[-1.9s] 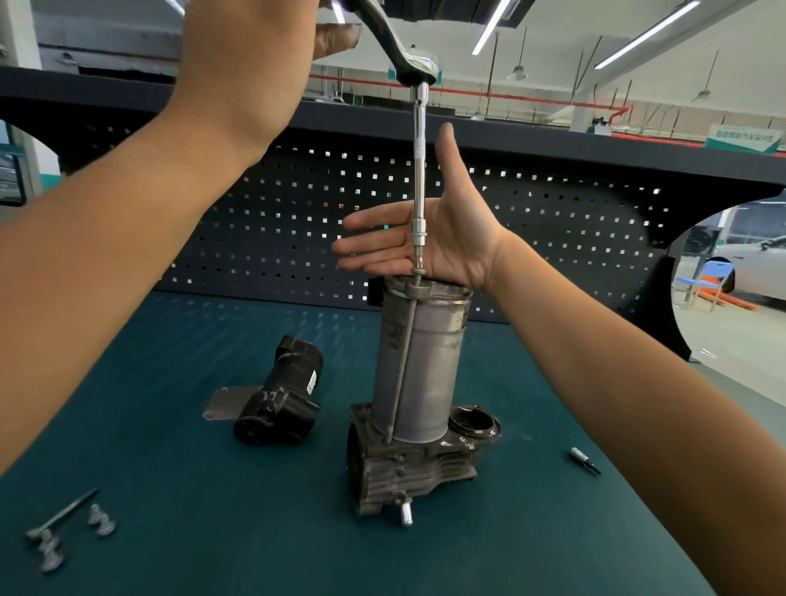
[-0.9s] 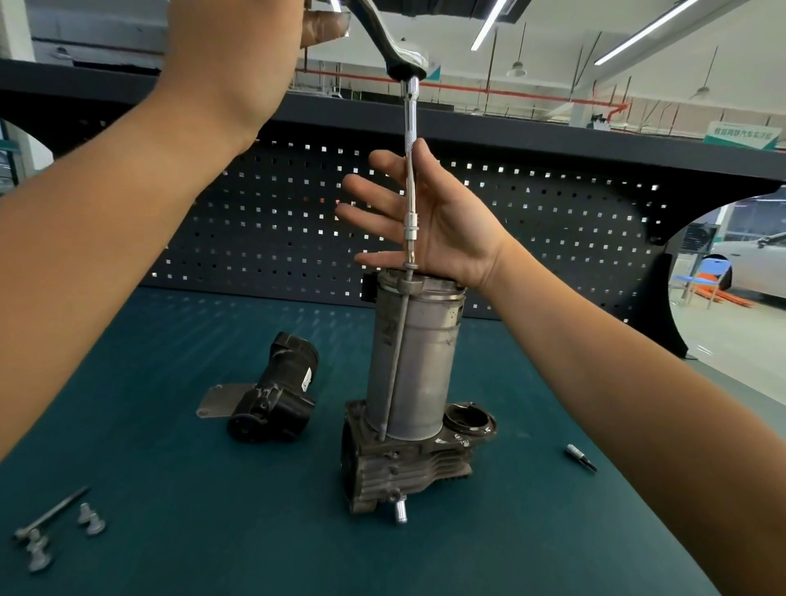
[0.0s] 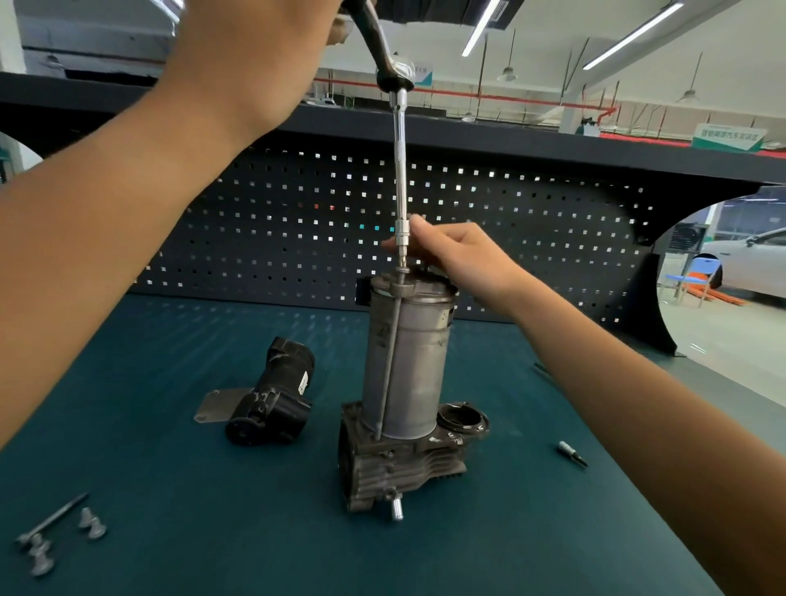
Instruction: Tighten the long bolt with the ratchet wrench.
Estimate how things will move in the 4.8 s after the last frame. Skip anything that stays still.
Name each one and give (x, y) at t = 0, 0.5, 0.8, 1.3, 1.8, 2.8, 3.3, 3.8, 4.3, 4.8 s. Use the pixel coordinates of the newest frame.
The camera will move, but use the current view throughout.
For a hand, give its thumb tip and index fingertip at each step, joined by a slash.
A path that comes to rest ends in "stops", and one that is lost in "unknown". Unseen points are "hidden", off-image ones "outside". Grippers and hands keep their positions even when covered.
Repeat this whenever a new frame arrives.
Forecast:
ratchet wrench with extension bar and socket: hidden hidden hidden hidden (410, 69) (412, 67) (434, 65) (427, 64) (425, 65) (411, 64)

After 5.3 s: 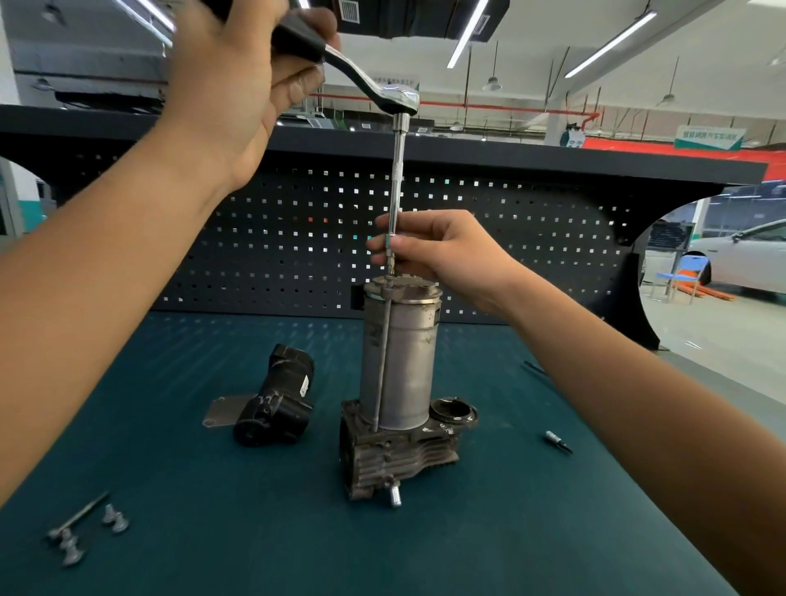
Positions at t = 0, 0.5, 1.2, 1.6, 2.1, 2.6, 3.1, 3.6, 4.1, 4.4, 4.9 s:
ratchet wrench with extension bar and socket: (399, 104) (387, 107) (393, 109) (398, 111) (418, 108) (388, 108) (411, 110) (377, 115) (415, 107) (396, 105) (404, 106)
left hand: (285, 12)/(319, 27) outside/(308, 18) (367, 21)/(378, 21) (279, 66)/(322, 68) (351, 15)/(361, 38) (261, 65)/(303, 76) (331, 8)/(348, 17) (255, 83)/(308, 89) (345, 10)/(351, 6) (257, 56)/(310, 62) (307, 33)/(326, 26)
right hand: (387, 244)/(374, 225) (388, 232)/(375, 230) (387, 217)/(371, 231) (387, 232)/(375, 234) (382, 238)/(386, 240) (391, 228)/(374, 228) (385, 217)/(384, 226) (385, 232)/(369, 231) (380, 225)/(379, 245) (392, 220)/(370, 221) (380, 219)/(375, 236)

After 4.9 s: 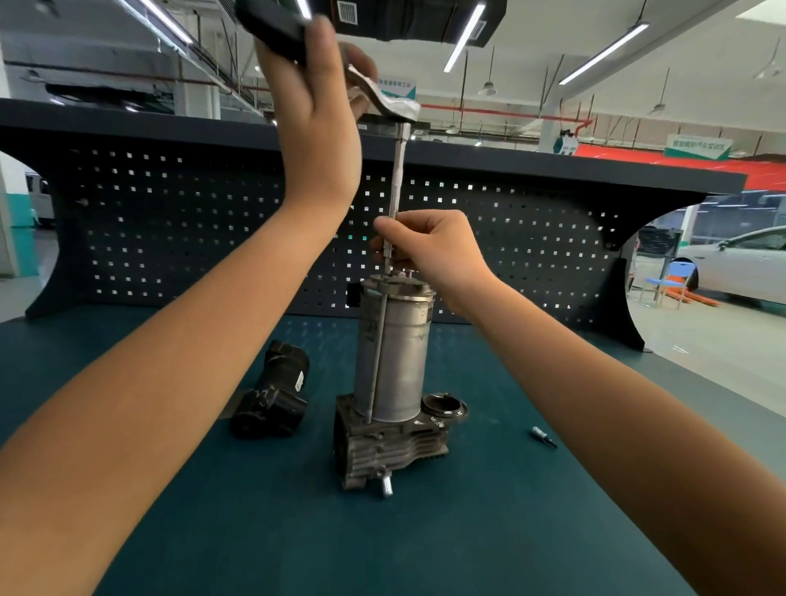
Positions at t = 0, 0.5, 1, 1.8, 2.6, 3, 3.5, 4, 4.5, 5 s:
ratchet wrench with extension bar and socket: (402, 113) (419, 115) (416, 113) (414, 114) (408, 113) (387, 113) (380, 113) (390, 111) (383, 125) (399, 116)
left hand: (313, 44)/(330, 38) (309, 30)/(336, 48) (302, 31)/(333, 42) (292, 34)/(323, 40) (293, 30)/(322, 38) (272, 50)/(297, 38) (298, 102)/(331, 98) (331, 25)/(338, 7) (286, 109)/(325, 105) (383, 40)/(379, 19)
right hand: (377, 219)/(372, 235) (388, 234)/(375, 275) (391, 217)/(368, 264) (396, 246)/(395, 288) (395, 200)/(383, 199) (386, 197)/(374, 200) (379, 194)/(363, 198) (378, 195)/(371, 209) (382, 215)/(367, 216) (380, 216)/(373, 225)

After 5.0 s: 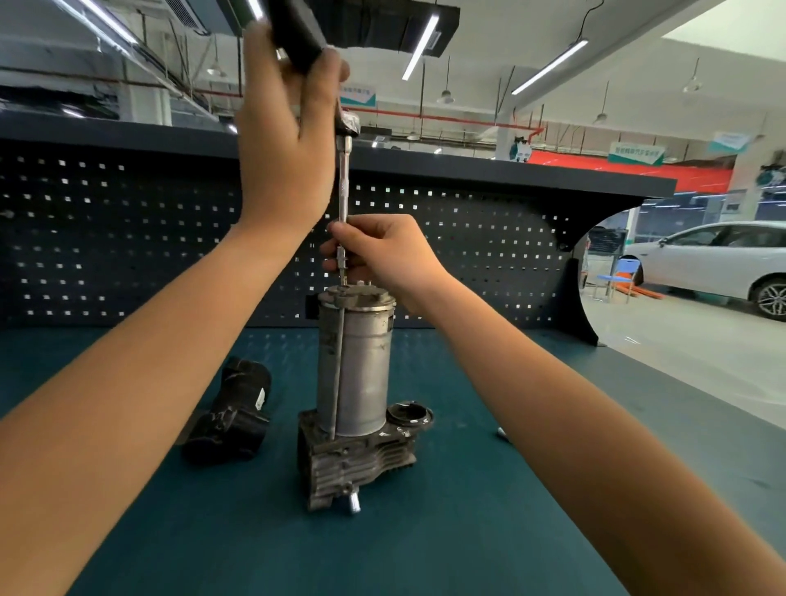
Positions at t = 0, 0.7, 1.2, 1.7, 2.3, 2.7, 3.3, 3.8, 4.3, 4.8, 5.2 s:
ratchet wrench with extension bar and socket: (346, 127) (338, 123) (338, 121) (351, 131) (325, 128) (336, 127) (323, 127) (358, 121) (341, 119) stops
left hand: (323, 50)/(318, 29) (217, 80)/(251, 79) (192, 72)/(242, 76) (238, 63)/(260, 62) (214, 106)/(273, 106) (281, 42)/(285, 39) (221, 116)/(279, 112) (284, 82)/(308, 96) (268, 96)/(301, 103) (267, 98)/(297, 104) (272, 85)/(273, 87)
right hand: (334, 227)/(327, 235) (336, 240)/(327, 248) (341, 232)/(323, 235) (334, 231)/(336, 239) (338, 242)/(319, 245) (330, 242)/(323, 263) (335, 244)/(313, 250) (344, 234)/(332, 265) (343, 258)/(335, 297) (345, 212)/(321, 216) (341, 219)/(330, 225)

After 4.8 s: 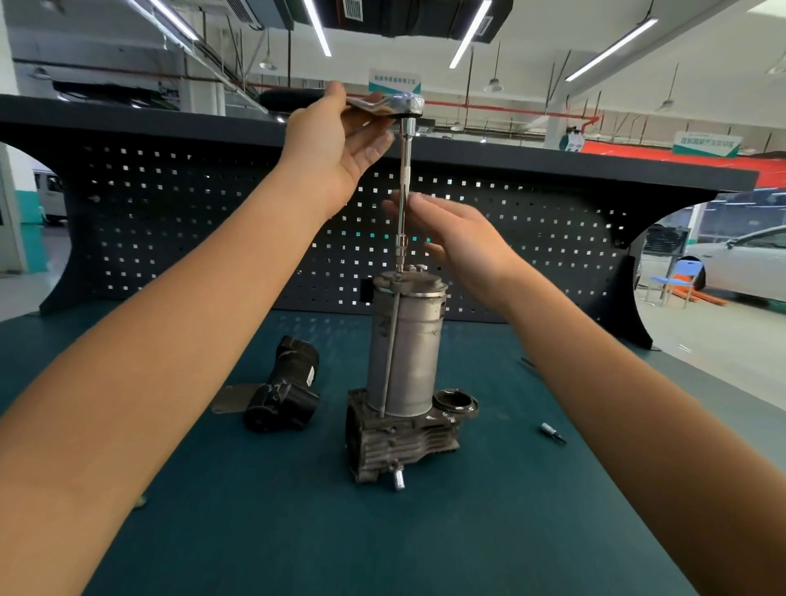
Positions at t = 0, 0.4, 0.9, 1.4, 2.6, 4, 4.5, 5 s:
ratchet wrench with extension bar and socket: (405, 108) (412, 110) (384, 116) (407, 114) (400, 117) (417, 114) (394, 113) (439, 121)
left hand: (339, 88)/(367, 92) (347, 74)/(347, 77) (316, 90)/(332, 101) (374, 116)/(392, 106) (287, 71)/(318, 73) (370, 35)/(361, 39) (272, 86)/(335, 88) (387, 107)/(411, 100)
right hand: (406, 199)/(383, 202) (401, 205)/(390, 211) (397, 210)/(376, 216) (395, 229)/(380, 238) (402, 207)/(385, 210) (399, 196)/(385, 222) (400, 224)/(380, 224) (401, 245)/(389, 239)

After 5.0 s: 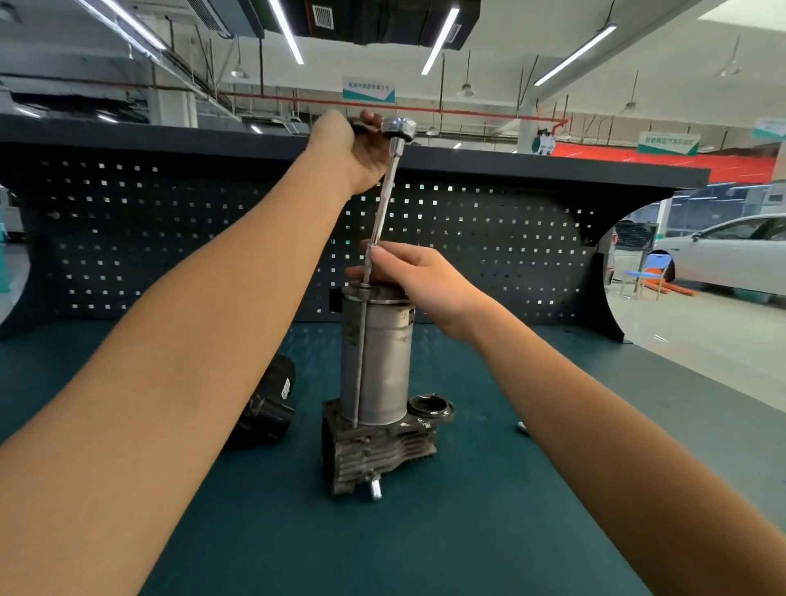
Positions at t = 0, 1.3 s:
ratchet wrench with extension bar and socket: (398, 129) (368, 122)
right hand: (366, 252)/(355, 247) (344, 322)/(348, 285)

